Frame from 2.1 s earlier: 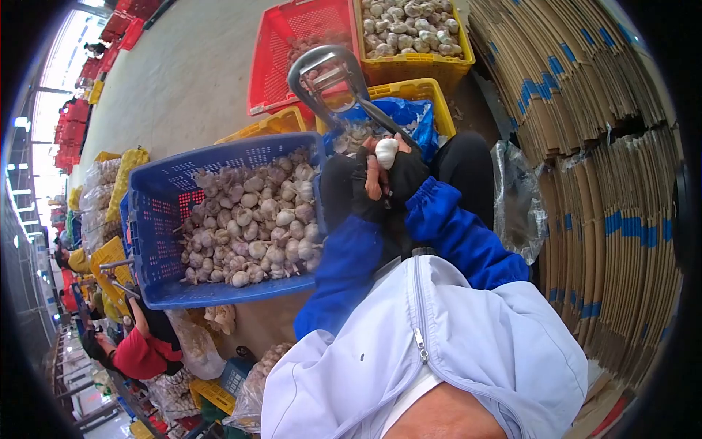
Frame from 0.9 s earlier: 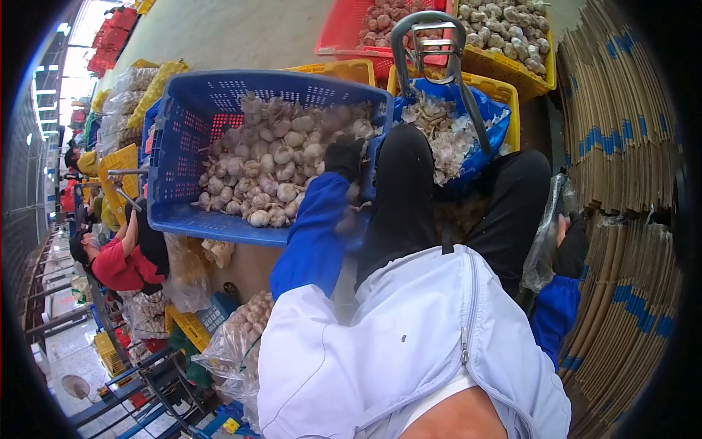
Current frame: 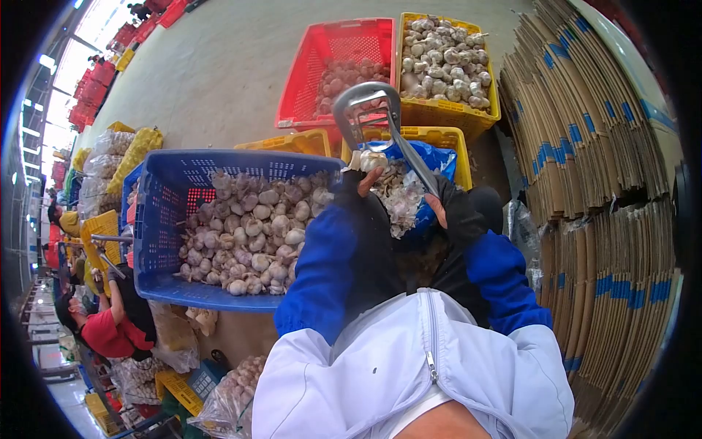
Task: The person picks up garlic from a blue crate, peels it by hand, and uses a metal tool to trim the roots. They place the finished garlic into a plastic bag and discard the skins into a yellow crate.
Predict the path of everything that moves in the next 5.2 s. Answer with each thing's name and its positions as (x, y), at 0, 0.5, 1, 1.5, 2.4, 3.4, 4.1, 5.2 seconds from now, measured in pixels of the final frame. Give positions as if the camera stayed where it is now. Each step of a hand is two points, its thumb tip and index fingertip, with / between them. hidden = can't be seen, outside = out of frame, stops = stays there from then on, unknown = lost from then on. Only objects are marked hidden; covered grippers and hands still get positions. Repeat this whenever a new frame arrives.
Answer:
white garlic bulb: (371, 162) (371, 160) (368, 160) (369, 165) (372, 158) (390, 191) (378, 196) (374, 162)
left hand: (378, 168)/(373, 158) (377, 158)/(374, 154) (364, 160)/(363, 154) (364, 169)/(369, 161) (377, 162)/(376, 159) (373, 210)/(362, 191) (355, 187)/(373, 187) (375, 157)/(377, 153)
right hand: (428, 195)/(432, 177) (428, 198)/(439, 176) (417, 185)/(423, 169) (425, 195)/(429, 181) (423, 194)/(429, 179) (405, 168)/(383, 187) (395, 173)/(395, 173) (416, 175)/(420, 165)

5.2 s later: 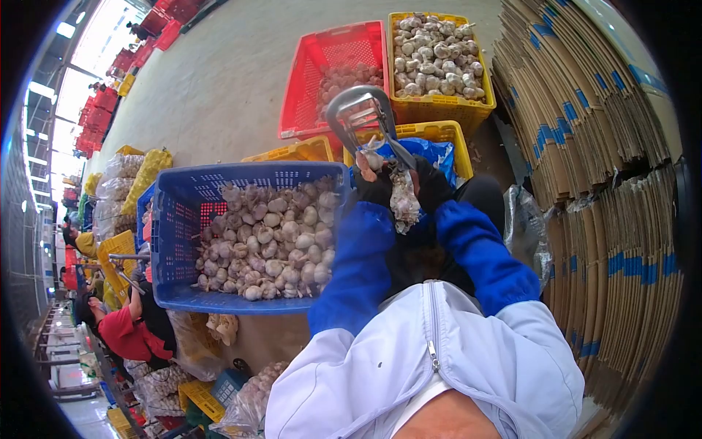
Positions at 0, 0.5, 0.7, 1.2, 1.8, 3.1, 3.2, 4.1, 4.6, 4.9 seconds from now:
white garlic bulb: (370, 161) (393, 200) (425, 198) hidden hidden hidden hidden hidden hidden hidden
white garlic bulb: hidden hidden hidden hidden (358, 171) (371, 161) (370, 161) (372, 163) (371, 164) (371, 159)
left hand: (370, 157)/(372, 153) (380, 194)/(394, 189) (359, 204)/(358, 195) (312, 211)/(309, 200) (337, 174)/(356, 165) (359, 161)/(371, 154) (364, 159)/(373, 152) (346, 160)/(374, 151) (343, 157)/(373, 154) (342, 154)/(371, 152)
right hand: (412, 170)/(415, 160) (384, 197)/(386, 183) (422, 189)/(422, 185) (520, 225)/(524, 215) (420, 183)/(424, 169) (418, 187)/(426, 169) (416, 182)/(423, 168) (426, 190)/(431, 173) stops

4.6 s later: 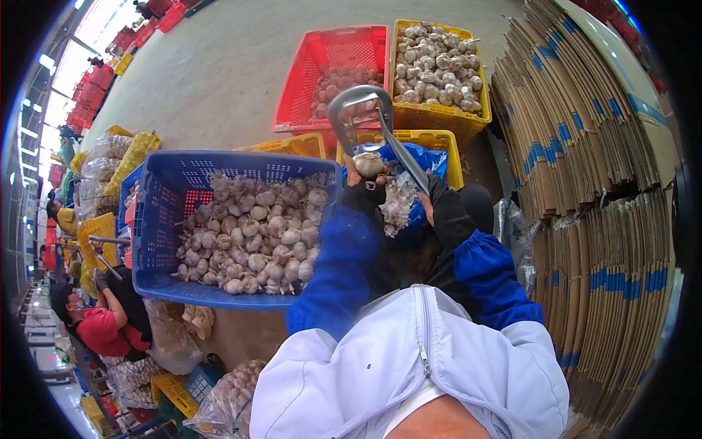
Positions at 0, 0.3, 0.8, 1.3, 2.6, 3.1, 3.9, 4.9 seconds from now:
white garlic bulb: (369, 165) (368, 159) (366, 159) (368, 157) (383, 215) (374, 212) (384, 208) (372, 216)
left hand: (341, 155)/(372, 154) (341, 152)/(369, 152) (351, 148)/(369, 148) (363, 150)/(377, 150) (384, 219)/(379, 198) (362, 212)/(375, 209) (375, 210)/(376, 191) (360, 214)/(382, 216)
right hand: (422, 195)/(428, 176) (423, 195)/(431, 176) (419, 199)/(428, 179) (419, 197)/(427, 179) (397, 187)/(385, 196) (374, 204)/(363, 206) (380, 204)/(371, 199) (386, 202)/(378, 212)

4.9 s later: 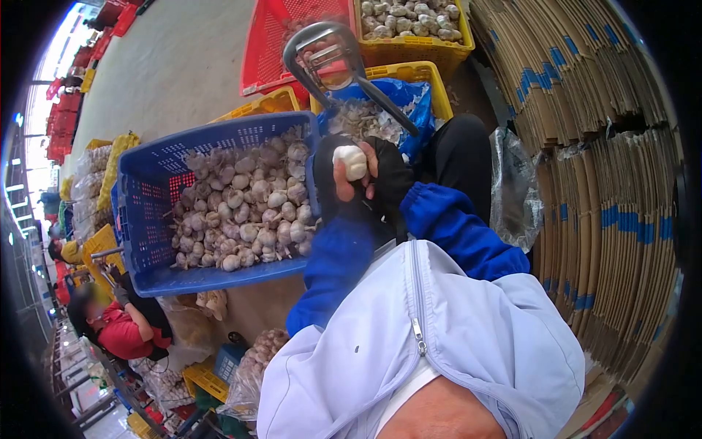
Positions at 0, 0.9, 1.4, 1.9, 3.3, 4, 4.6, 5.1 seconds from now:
white garlic bulb: (350, 162) (381, 176) (364, 176) (370, 183) (372, 185) (376, 195) (424, 157) (517, 197)
left hand: (336, 162)/(362, 160) (357, 163)/(375, 155) (344, 168)/(374, 167) (352, 175)/(375, 165) (379, 192)/(370, 171) (361, 184)/(362, 175) (385, 195)/(384, 185) (279, 199)/(274, 191)
right hand: (363, 144)/(357, 157) (389, 131)/(378, 142) (403, 128)/(398, 131) (373, 152)/(366, 168) (373, 180)/(369, 173) (369, 179)/(359, 184) (433, 129)/(409, 139) (514, 201)/(517, 184)

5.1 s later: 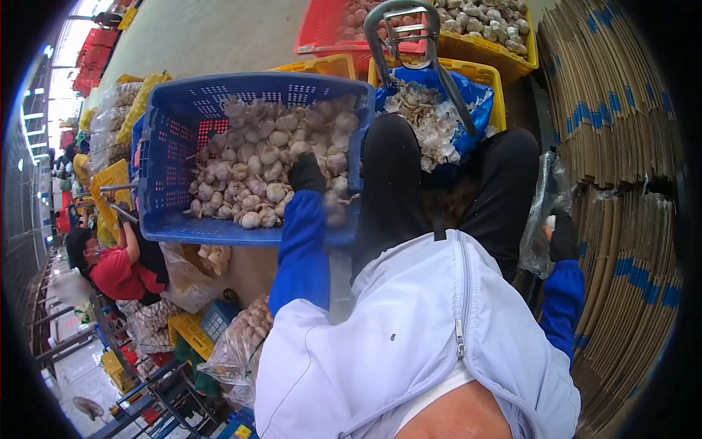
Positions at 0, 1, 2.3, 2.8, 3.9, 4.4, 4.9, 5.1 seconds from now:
white garlic bulb: hidden (395, 133) (411, 111) (411, 88) (413, 79) (406, 88) (401, 90) (409, 85)
left hand: (318, 164)/(314, 155) (377, 133)/(382, 114) (398, 107)/(415, 100) (411, 88)/(413, 75) (416, 81)/(422, 79) (407, 97)/(404, 77) (379, 92)/(408, 85) (386, 80)/(417, 84)
right hand: (548, 225)/(554, 210) (407, 126)/(385, 121) (452, 123)/(458, 108) (466, 118)/(465, 109) (466, 122)/(478, 110) (455, 113)/(461, 106) (468, 122)/(472, 118) (471, 125)/(475, 120)

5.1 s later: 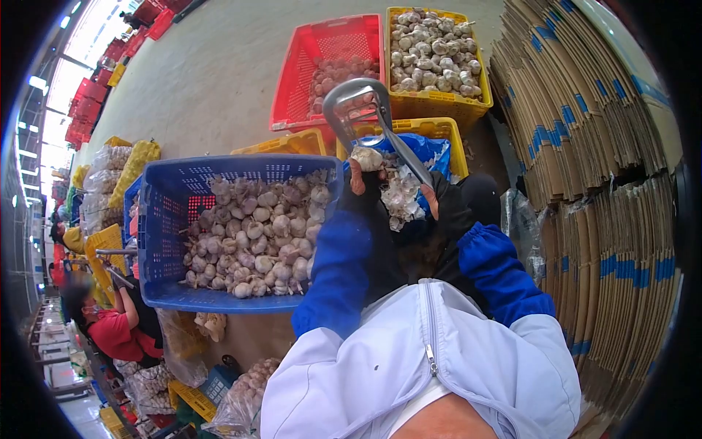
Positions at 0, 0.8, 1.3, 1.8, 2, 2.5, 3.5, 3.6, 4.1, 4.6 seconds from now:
white garlic bulb: (366, 159) (369, 155) (371, 156) (364, 171) (352, 179) (358, 166) (365, 159) (366, 159) (361, 155) (363, 153)
left hand: (346, 158)/(374, 157) (346, 150)/(373, 146) (352, 149)/(375, 148) (369, 175)/(367, 163) (337, 168)/(351, 165) (338, 155)/(363, 154) (345, 146)/(372, 147) (347, 146)/(372, 148) (344, 143)/(367, 143) (334, 150)/(368, 146)
right hand: (425, 186)/(429, 180) (423, 190)/(435, 179) (417, 187)/(429, 175) (412, 175)/(420, 165) (414, 179)/(423, 169) (421, 188)/(426, 176) (420, 189)/(423, 178) (423, 189)/(423, 179) (424, 189)/(425, 188) (419, 188)/(427, 178)

